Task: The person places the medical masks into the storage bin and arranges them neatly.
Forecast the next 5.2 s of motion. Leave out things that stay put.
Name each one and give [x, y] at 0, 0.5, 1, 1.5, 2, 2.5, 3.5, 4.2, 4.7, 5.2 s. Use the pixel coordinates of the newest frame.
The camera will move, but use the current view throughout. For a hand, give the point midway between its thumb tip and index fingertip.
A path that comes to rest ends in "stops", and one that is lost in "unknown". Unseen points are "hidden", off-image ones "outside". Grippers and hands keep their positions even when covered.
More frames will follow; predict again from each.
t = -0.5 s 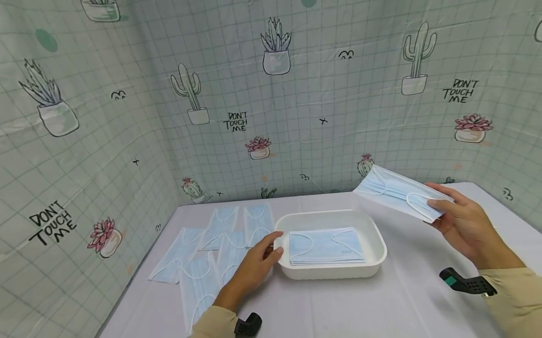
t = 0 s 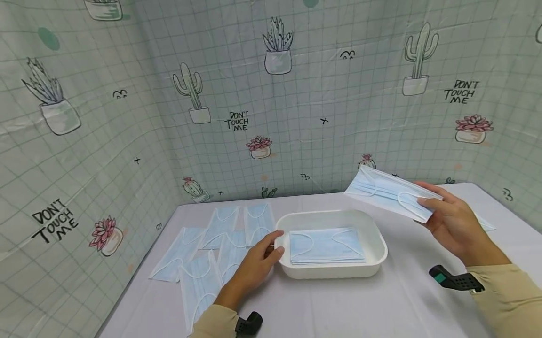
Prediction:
light blue medical mask: [391, 193] [376, 198] [358, 209] [349, 217] [338, 225] [330, 232] [325, 237] [327, 238] [328, 239] [327, 243]
right hand: [416, 189] [397, 190] [377, 199] [364, 203] [352, 208] [344, 213] [338, 218] [341, 220] [336, 220] [335, 222]

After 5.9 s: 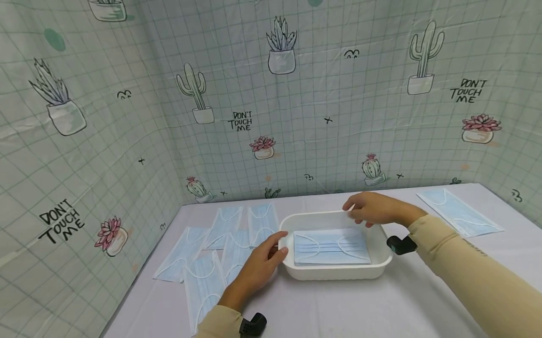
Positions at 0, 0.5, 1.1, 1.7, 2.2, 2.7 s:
right hand: [346, 214] [352, 205] [361, 199] [396, 206] [418, 213] [447, 208]

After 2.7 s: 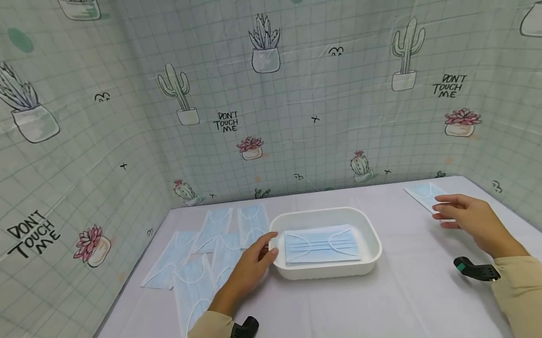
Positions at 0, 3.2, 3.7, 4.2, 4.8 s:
light blue medical mask: [432, 196] [440, 203] [435, 199] [433, 196] [424, 192]
right hand: [432, 202] [474, 210] [468, 199] [462, 193] [446, 184]

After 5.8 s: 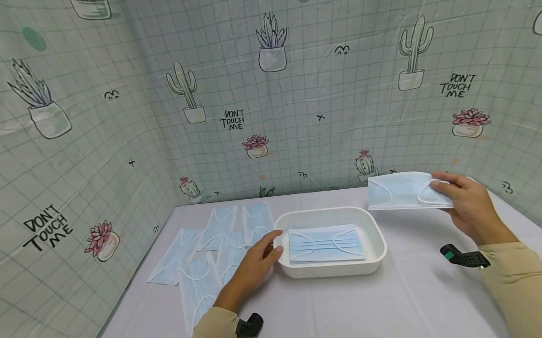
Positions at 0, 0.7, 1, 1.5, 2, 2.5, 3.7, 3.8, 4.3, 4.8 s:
light blue medical mask: [409, 192] [400, 187] [395, 188] [388, 190] [373, 190] [362, 194] [329, 212] [326, 216] [323, 227] [326, 231]
right hand: [427, 178] [420, 174] [416, 174] [406, 176] [389, 173] [378, 175] [344, 193] [343, 195] [336, 205] [340, 211]

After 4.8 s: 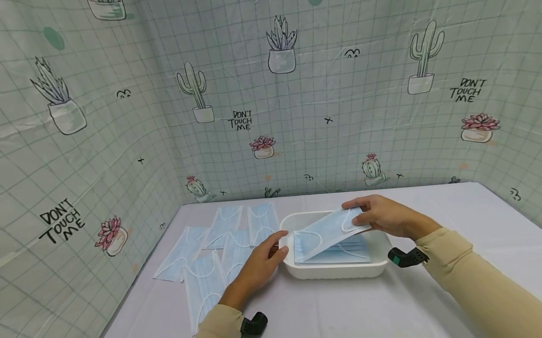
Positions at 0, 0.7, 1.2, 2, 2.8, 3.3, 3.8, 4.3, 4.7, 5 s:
light blue medical mask: [332, 233] [329, 234] [331, 238] [332, 241] stops
left hand: [290, 238] [289, 237] [290, 237] [289, 237] [290, 237] [289, 237] [289, 237] [289, 237] [274, 227] [262, 238]
right hand: [347, 214] [341, 217] [345, 225] [350, 226] [355, 224] [364, 209] [378, 207] [374, 220] stops

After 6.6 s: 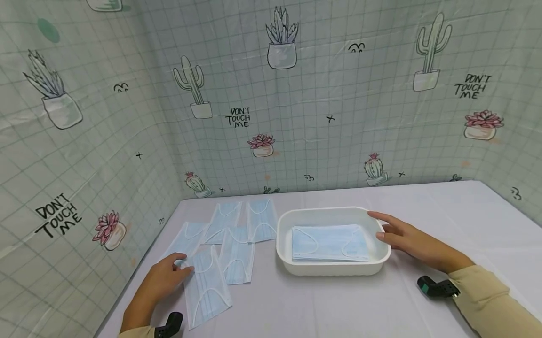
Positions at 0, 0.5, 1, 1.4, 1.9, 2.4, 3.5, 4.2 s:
light blue medical mask: [207, 285] [207, 285] [207, 286] [207, 287] [204, 281] [204, 271] [246, 256] [266, 233]
left hand: [194, 261] [198, 263] [197, 263] [193, 261] [198, 256] [197, 242] [232, 230] [256, 211]

